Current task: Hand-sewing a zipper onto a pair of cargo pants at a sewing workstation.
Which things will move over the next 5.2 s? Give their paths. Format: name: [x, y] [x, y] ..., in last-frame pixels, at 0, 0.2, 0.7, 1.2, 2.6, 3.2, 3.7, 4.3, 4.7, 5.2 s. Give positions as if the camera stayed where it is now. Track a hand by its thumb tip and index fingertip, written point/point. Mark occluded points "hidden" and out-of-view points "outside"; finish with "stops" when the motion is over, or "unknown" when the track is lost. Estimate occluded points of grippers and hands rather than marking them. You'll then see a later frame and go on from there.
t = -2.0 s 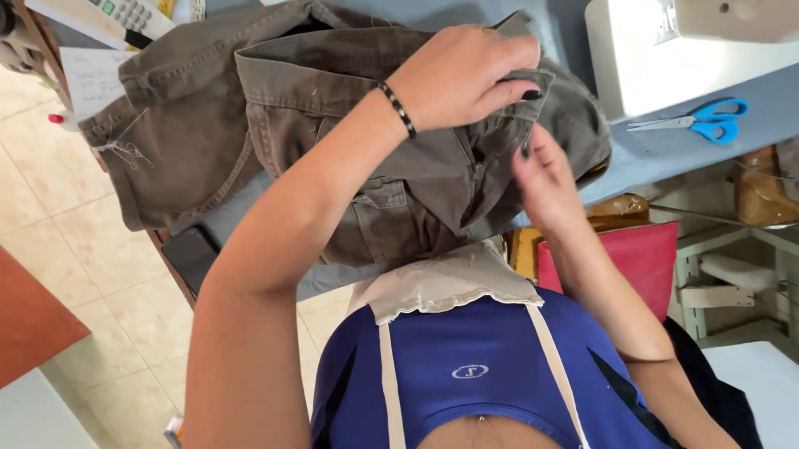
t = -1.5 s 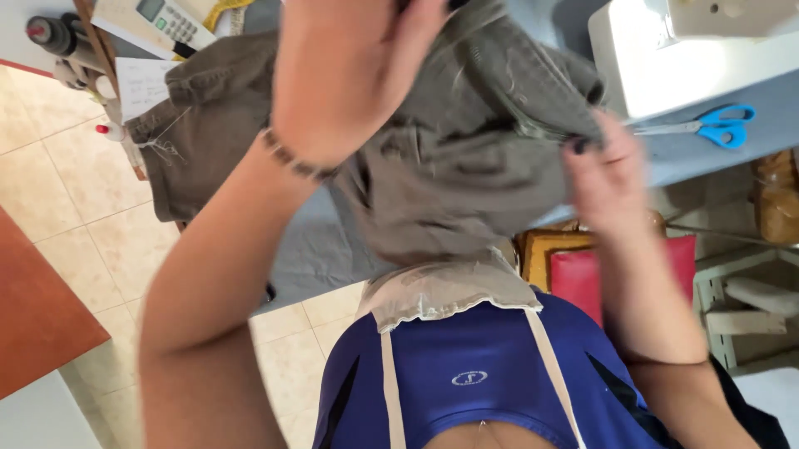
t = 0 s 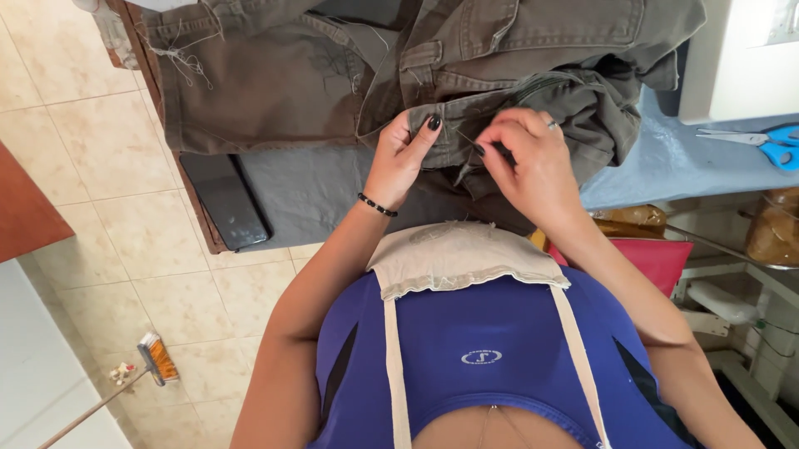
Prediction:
thin sewing thread: [466, 138] [469, 155] [477, 154] [472, 153] [475, 137] [459, 144] [463, 152] [459, 147] [458, 143] [462, 159]
left hand: [428, 122]/[435, 119] [431, 120]/[437, 114] [458, 130]/[446, 113] [457, 122]/[450, 100] [447, 126]/[438, 93] [439, 138]/[432, 95] stops
right hand: [482, 143]/[482, 142] [489, 181]/[492, 179] [523, 141]/[512, 143] [497, 191]/[492, 176] [489, 138]/[489, 137] [466, 145]/[470, 140] [472, 166]/[478, 164] [465, 154]/[469, 154] [465, 147]/[469, 139] [472, 171]/[481, 166]

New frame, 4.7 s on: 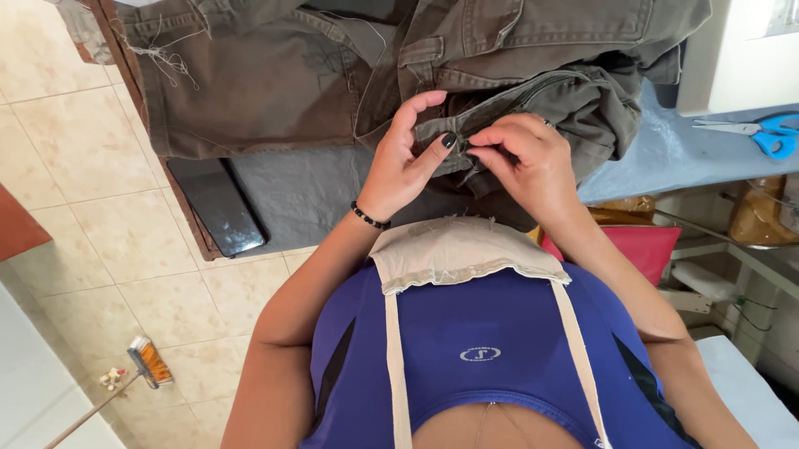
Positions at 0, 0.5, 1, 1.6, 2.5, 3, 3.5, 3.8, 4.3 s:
thin sewing thread: [463, 143] [468, 160] [467, 156] [466, 150] [465, 156] [474, 156] [460, 145] [468, 153] [476, 208]
left hand: [444, 138]/[436, 93] [441, 138]/[433, 93] [439, 138]/[430, 95] [446, 135]/[432, 92] [438, 139]/[429, 99] [438, 135]/[428, 98] [439, 141]/[426, 101] [438, 137]/[425, 99] [466, 152]/[465, 144]
right hand: [471, 148]/[475, 140] [480, 173]/[489, 168] [479, 188]/[488, 185] [487, 182]/[488, 192] [480, 179]/[484, 170] [491, 169]/[494, 165] [468, 156]/[475, 145] [482, 179]/[483, 181] [500, 247]/[490, 240]

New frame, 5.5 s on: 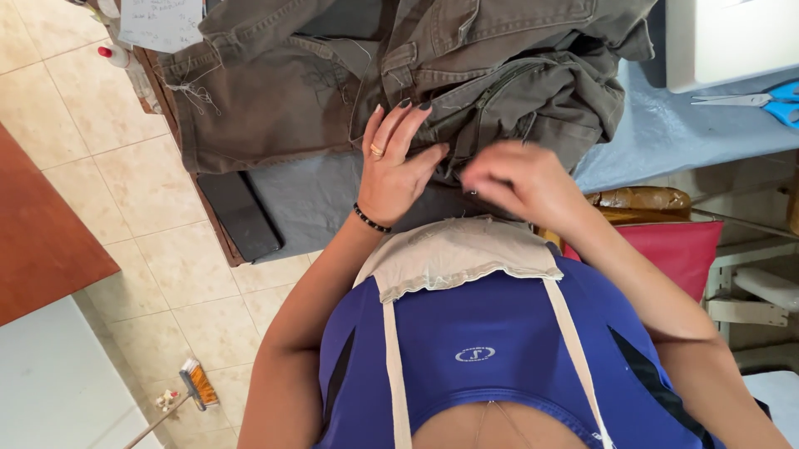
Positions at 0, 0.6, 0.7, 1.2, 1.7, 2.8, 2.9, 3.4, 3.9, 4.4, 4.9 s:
thin sewing thread: [454, 168] [439, 128] [439, 127] [426, 132] [427, 134] [431, 144] [427, 136] [435, 144] [434, 166] [420, 133] [423, 103]
left hand: [446, 151]/[449, 140] [419, 129]/[405, 109] [419, 128]/[419, 117] [416, 132]/[418, 125] [420, 133]/[420, 122] [412, 133]/[405, 106] [412, 132]/[404, 104] [412, 131]/[405, 104] [423, 133]/[423, 132] [397, 132]/[404, 131] [423, 136]/[415, 113]
right hand: [472, 184]/[466, 186] [447, 120]/[441, 115] [446, 119]/[441, 114] [432, 119]/[433, 117] [431, 124]/[432, 125] [448, 169]/[456, 169] [426, 159]/[436, 133] [459, 162]/[454, 163] [456, 195]/[444, 190] [428, 133]/[426, 128] [437, 114]/[438, 113]

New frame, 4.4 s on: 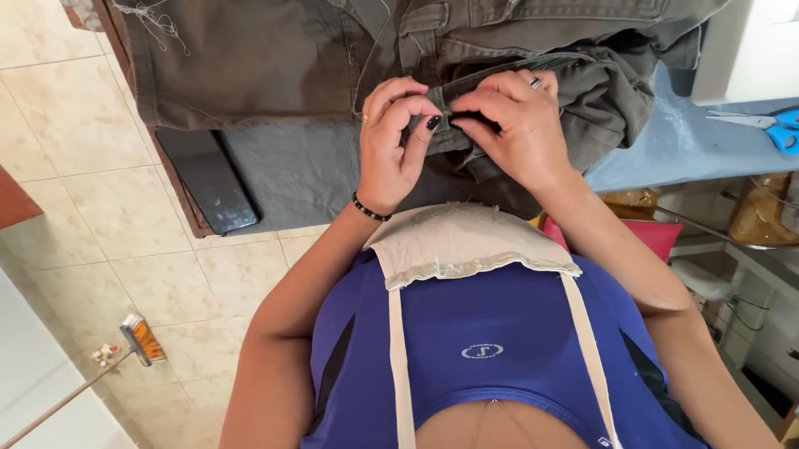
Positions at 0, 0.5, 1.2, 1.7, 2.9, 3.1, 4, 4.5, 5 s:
thin sewing thread: [447, 116] [460, 83] [473, 98] [467, 93] [463, 105] [463, 100] [474, 108] [452, 124] [453, 115]
left hand: [429, 115]/[435, 114] [452, 121]/[449, 94] [472, 91]/[467, 90] [456, 105]/[461, 103] [461, 116]/[459, 103] [455, 107]/[458, 106] [448, 134]/[446, 144] [425, 137]/[428, 139] [436, 124]/[400, 94]
right hand: [454, 117]/[456, 112] [474, 99]/[475, 98] [464, 107]/[469, 107] [494, 61]/[483, 54] [465, 106]/[467, 101] [469, 102]/[472, 99] [498, 84]/[499, 85] [488, 128]/[490, 110] [471, 117]/[464, 108]

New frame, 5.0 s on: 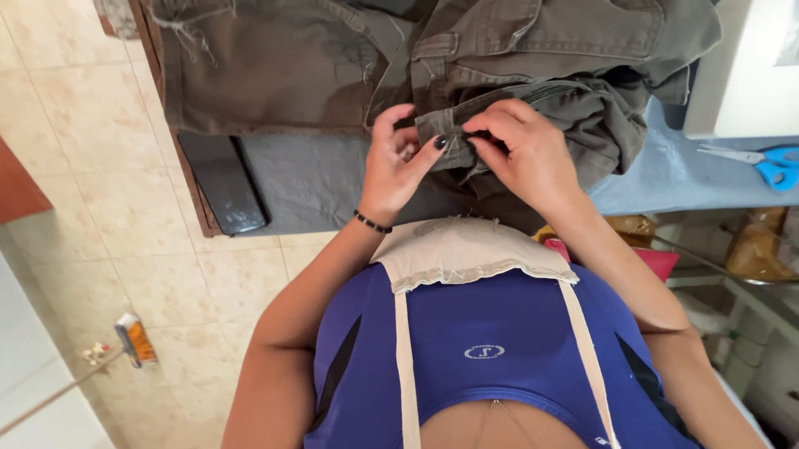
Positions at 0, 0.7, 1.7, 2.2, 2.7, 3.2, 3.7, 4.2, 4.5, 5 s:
thin sewing thread: [457, 132] [466, 137] [480, 126] [463, 135] [518, 119] [462, 137] [470, 176] [463, 165] stops
left hand: [441, 139]/[409, 110] [446, 133]/[442, 129] [447, 133]/[441, 111] [446, 131]/[436, 110] [445, 129]/[434, 112] [444, 128]/[434, 110] [442, 151]/[440, 144] [458, 182]/[460, 180] [455, 186]/[464, 183] [459, 196]/[463, 193]
right hand: [474, 135]/[468, 126] [459, 153]/[465, 145] [516, 134]/[512, 126] [487, 126]/[474, 133] [643, 111]/[619, 128] [471, 134]/[471, 137] [486, 212]/[489, 209] [489, 177]/[485, 170] [465, 118]/[464, 132] [479, 126]/[477, 123]

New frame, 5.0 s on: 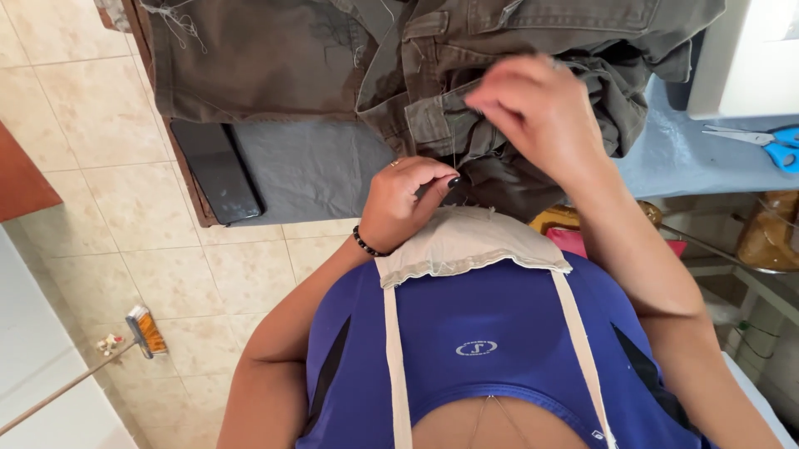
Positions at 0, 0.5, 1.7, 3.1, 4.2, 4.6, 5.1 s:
thin sewing thread: [456, 147] [462, 159] [453, 168] [440, 134] [455, 122] [455, 117] [461, 125]
left hand: [449, 178]/[454, 176] [458, 179]/[459, 181] [452, 196]/[454, 196] [422, 146]/[427, 139] [450, 131]/[445, 137] [446, 127]/[443, 125] [455, 131]/[459, 137]
right hand: [468, 105]/[466, 101] [460, 137]/[464, 134] [455, 136]/[459, 137] [436, 162]/[440, 169] [460, 125]/[467, 131] [469, 124]/[476, 143] [478, 130]/[464, 130]

